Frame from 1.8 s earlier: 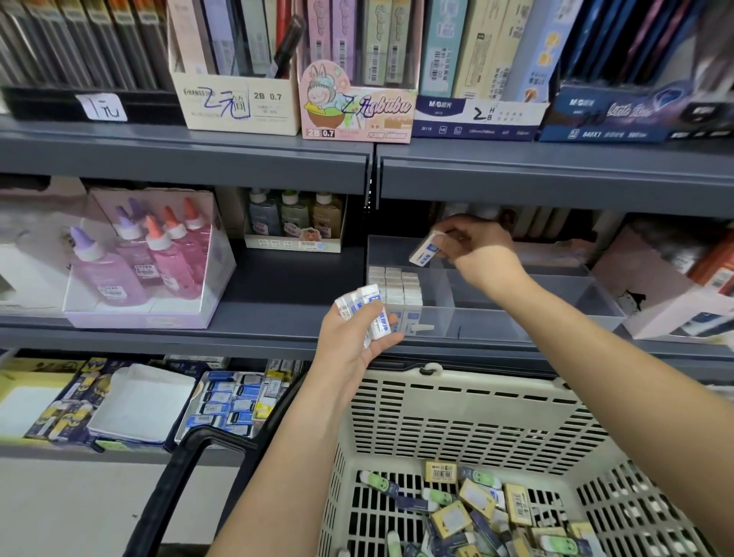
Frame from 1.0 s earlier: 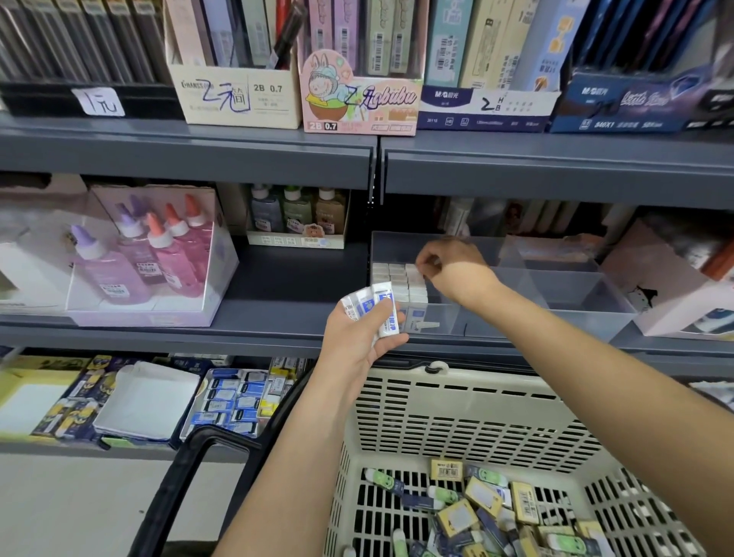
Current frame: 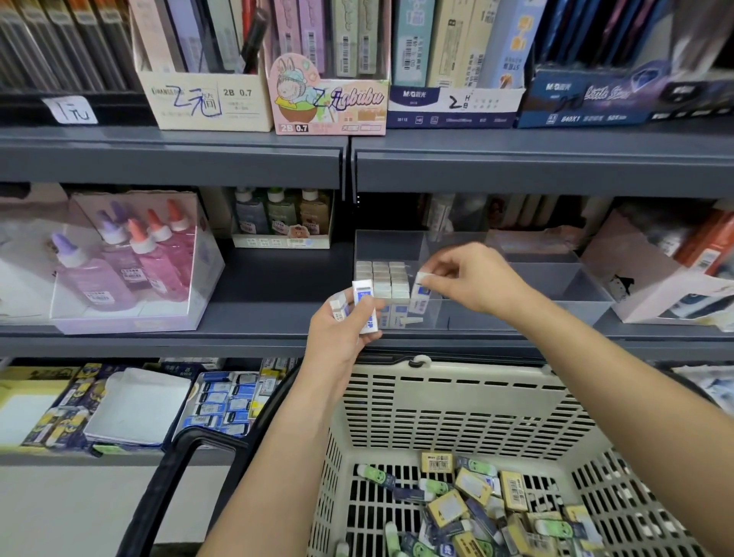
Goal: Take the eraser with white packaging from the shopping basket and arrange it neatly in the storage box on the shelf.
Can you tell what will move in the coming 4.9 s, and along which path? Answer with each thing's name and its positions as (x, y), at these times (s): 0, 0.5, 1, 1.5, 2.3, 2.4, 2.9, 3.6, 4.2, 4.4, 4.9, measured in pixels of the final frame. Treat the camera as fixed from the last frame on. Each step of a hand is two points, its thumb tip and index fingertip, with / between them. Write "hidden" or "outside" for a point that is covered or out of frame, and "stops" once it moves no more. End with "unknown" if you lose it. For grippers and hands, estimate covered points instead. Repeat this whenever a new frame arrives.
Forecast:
white eraser with blue label: (420, 294) (417, 311) stops
white eraser with blue label: (366, 307) (379, 308) (384, 306) (412, 303) hidden hidden hidden hidden hidden hidden hidden
white eraser with blue label: (339, 307) (349, 309) (349, 308) (356, 311) (365, 306) (373, 300) (395, 302) (426, 272) (415, 283) hidden hidden
left hand: (370, 297)/(371, 287) (381, 310)/(389, 298) (383, 309)/(387, 296) (385, 300)/(398, 304) (373, 296)/(381, 292) (381, 303)/(386, 289) (381, 299)/(399, 301) (369, 298)/(375, 286) (362, 306)/(356, 285) (358, 312)/(357, 294) (438, 476)/(438, 475)
right hand: (418, 279)/(420, 280) (419, 304)/(412, 295) (417, 315)/(413, 301) (422, 278)/(422, 280) (423, 280)/(411, 283) (426, 276)/(413, 272) (409, 289)/(406, 285) (440, 257)/(439, 259) (417, 279)/(408, 278) (443, 273)/(426, 265) (488, 531)/(484, 527)

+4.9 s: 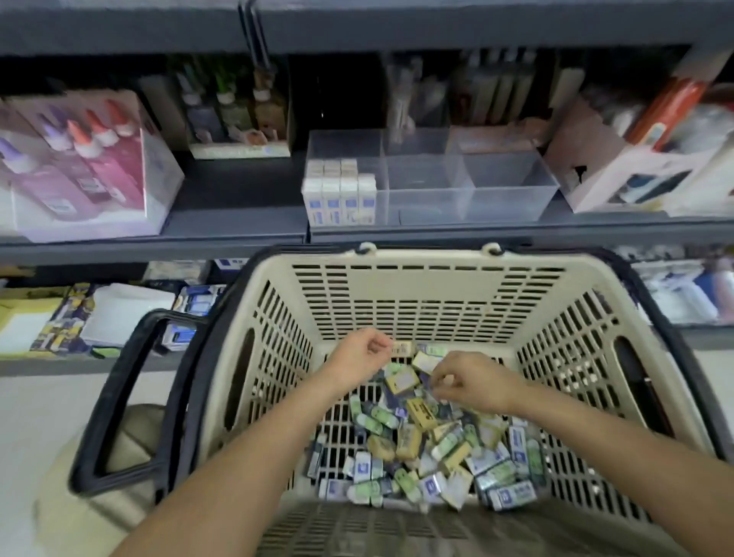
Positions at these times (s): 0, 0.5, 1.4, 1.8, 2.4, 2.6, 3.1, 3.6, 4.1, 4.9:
white eraser with blue label: (362, 466) (362, 466) (362, 466) (362, 466) (362, 466) (362, 466) (362, 466) (369, 476) (373, 458) (389, 458)
white eraser with blue label: hidden hidden (401, 396) (401, 394) (403, 398) (406, 379) (382, 344) (369, 346) stops
white eraser with blue label: hidden hidden hidden hidden hidden hidden (367, 348) (351, 351) (354, 350) (349, 346)
left hand: (390, 353)/(392, 353) (399, 423)/(405, 404) (409, 413)/(388, 374) (413, 417)/(380, 380) (402, 420)/(395, 388) (414, 403)/(408, 378) (398, 339)/(391, 333) (383, 338)/(380, 337) (388, 335)/(380, 335) (384, 332)/(375, 330)
right hand: (429, 390)/(428, 390) (442, 465)/(423, 421) (430, 415)/(415, 374) (431, 417)/(421, 381) (417, 404)/(413, 375) (415, 385)/(411, 375) (398, 372)/(398, 377) (375, 484)/(356, 454) (379, 412)/(370, 391) (381, 451)/(377, 443)

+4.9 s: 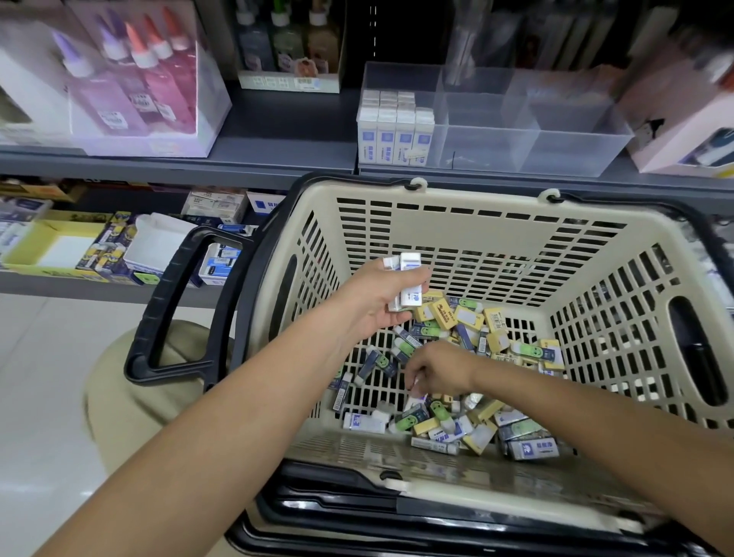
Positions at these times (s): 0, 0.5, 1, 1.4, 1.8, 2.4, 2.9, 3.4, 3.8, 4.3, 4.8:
white eraser with blue label: (365, 423) (365, 423) (365, 423) (361, 426) (400, 340) (471, 205) (456, 129) (433, 89) (429, 100) (421, 101) hidden
white eraser with blue label: hidden (372, 400) (368, 401) (361, 411) (411, 329) (455, 202) (413, 130) (392, 118) (388, 115) (388, 115) (408, 63)
white eraser with blue label: (415, 400) (437, 330) (412, 295) (417, 294) (389, 287) (415, 195) (382, 132) (364, 123) (362, 123) (361, 123) (388, 153)
white eraser with blue label: (411, 280) (419, 311) (395, 276) (401, 275) (377, 262) hidden hidden hidden hidden hidden (370, 131)
white eraser with blue label: (392, 283) (401, 308) hidden hidden hidden hidden hidden hidden hidden hidden hidden
left hand: (429, 272)/(420, 269) (444, 307)/(440, 310) (425, 288)/(414, 278) (430, 286)/(417, 274) (409, 269)/(407, 259) (451, 207)/(448, 195) (414, 141)/(408, 126) (393, 131)/(388, 114) (392, 127)/(386, 112) (395, 127)/(386, 115) (401, 115)/(404, 120)
right hand: (408, 392)/(404, 386) (435, 307)/(436, 297) (379, 406)/(374, 385) (367, 429)/(368, 397) (404, 346)/(396, 329) (459, 208)/(443, 212) (464, 141)/(463, 121) (446, 71)/(443, 71) (440, 87)/(432, 88) (411, 93)/(403, 96) (426, 81)/(415, 70)

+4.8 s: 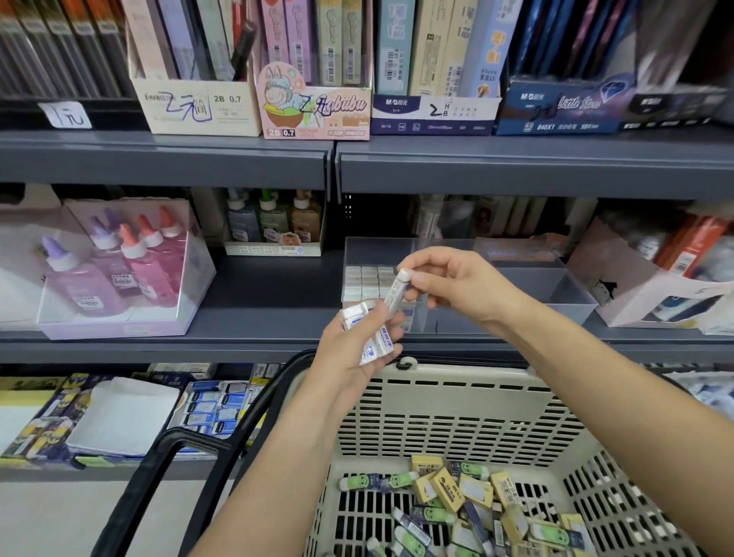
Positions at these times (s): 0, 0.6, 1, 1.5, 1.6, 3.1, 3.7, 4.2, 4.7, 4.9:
white eraser with blue label: (396, 292) (416, 257) (406, 271) (404, 281) hidden hidden hidden hidden hidden hidden
white eraser with blue label: (376, 339) (363, 327) (363, 325) (373, 315) (375, 315) (403, 277) hidden hidden hidden hidden
white eraser with blue label: (356, 316) (346, 313) (345, 313) (347, 317) (349, 317) (352, 319) (376, 323) (420, 281) (435, 282) (427, 287)
white eraser with blue label: hidden hidden hidden (337, 313) (338, 315) (342, 317) (364, 317) (365, 330) (366, 328) (370, 325)
left hand: (386, 303)/(387, 301) (375, 302)/(369, 293) (371, 306)/(364, 301) (374, 315)/(370, 306) (375, 315)/(372, 306) (382, 315)/(379, 314) (402, 325)/(399, 316) (361, 294)/(384, 305) (361, 303)/(390, 312) (364, 299)/(383, 305)
right hand: (407, 276)/(397, 270) (433, 247)/(427, 239) (415, 259)/(404, 258) (413, 268)/(402, 275) (397, 268)/(395, 275) (412, 268)/(405, 273) (383, 304)/(405, 308) (432, 274)/(428, 266) (442, 268)/(441, 265) (428, 276)/(420, 268)

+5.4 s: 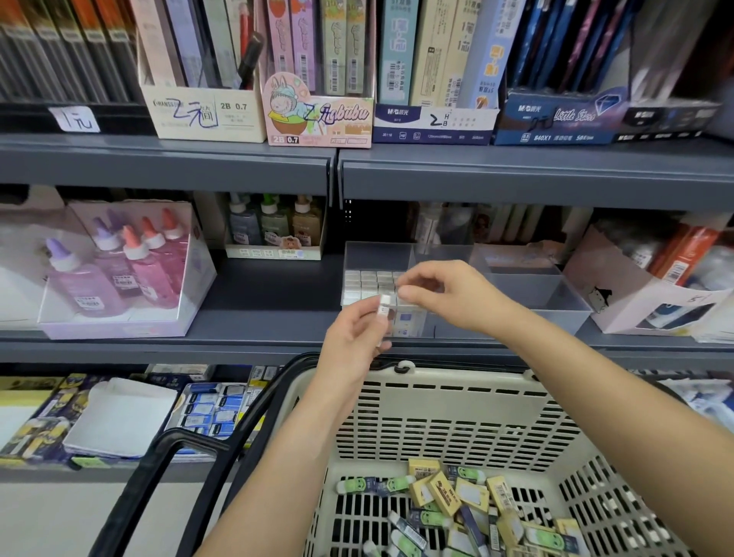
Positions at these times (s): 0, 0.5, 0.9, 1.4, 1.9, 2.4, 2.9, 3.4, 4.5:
white eraser with blue label: (385, 308) (423, 271) (420, 285) hidden hidden hidden hidden hidden hidden
bunch of white erasers: hidden hidden hidden hidden hidden (465, 494) (453, 499) (449, 503) (432, 499)
left hand: (384, 315)/(386, 298) (348, 315)/(343, 296) (356, 319)/(346, 295) (401, 359)/(401, 348) (440, 492)/(441, 485) (434, 514)/(442, 498) (432, 516)/(431, 493) (455, 526)/(449, 480) (441, 524)/(434, 512)
right hand: (396, 296)/(395, 290) (431, 257)/(429, 252) (423, 278)/(420, 274) (462, 323)/(450, 309) (486, 504)/(495, 491) (497, 488)/(479, 486) (470, 505)/(468, 487) (457, 502)/(466, 509) outside

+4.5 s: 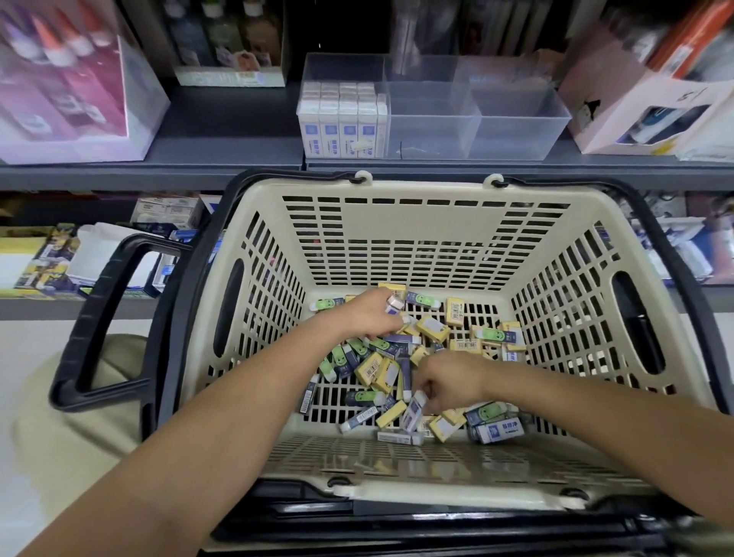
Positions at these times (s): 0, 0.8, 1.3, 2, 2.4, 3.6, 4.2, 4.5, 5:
bunch of white erasers: (395, 306) (392, 326) (391, 323) (419, 332) (400, 328) (406, 322) stops
white eraser with blue label: (510, 357) (510, 357) (510, 357) (510, 357) (510, 357) (510, 357) (504, 341) (498, 338) (482, 364)
left hand: (400, 322)/(396, 316) (411, 328)/(404, 326) (407, 330)/(408, 322) (432, 338)/(433, 325) (416, 333)/(414, 320) (427, 325)/(408, 306) stops
right hand: (417, 406)/(417, 395) (430, 404)/(420, 390) (437, 398)/(428, 391) (496, 381)/(500, 373) (468, 391)/(481, 384) (515, 333)/(505, 323) (501, 367)/(510, 342) (496, 364)/(502, 327) (481, 367)/(491, 367)

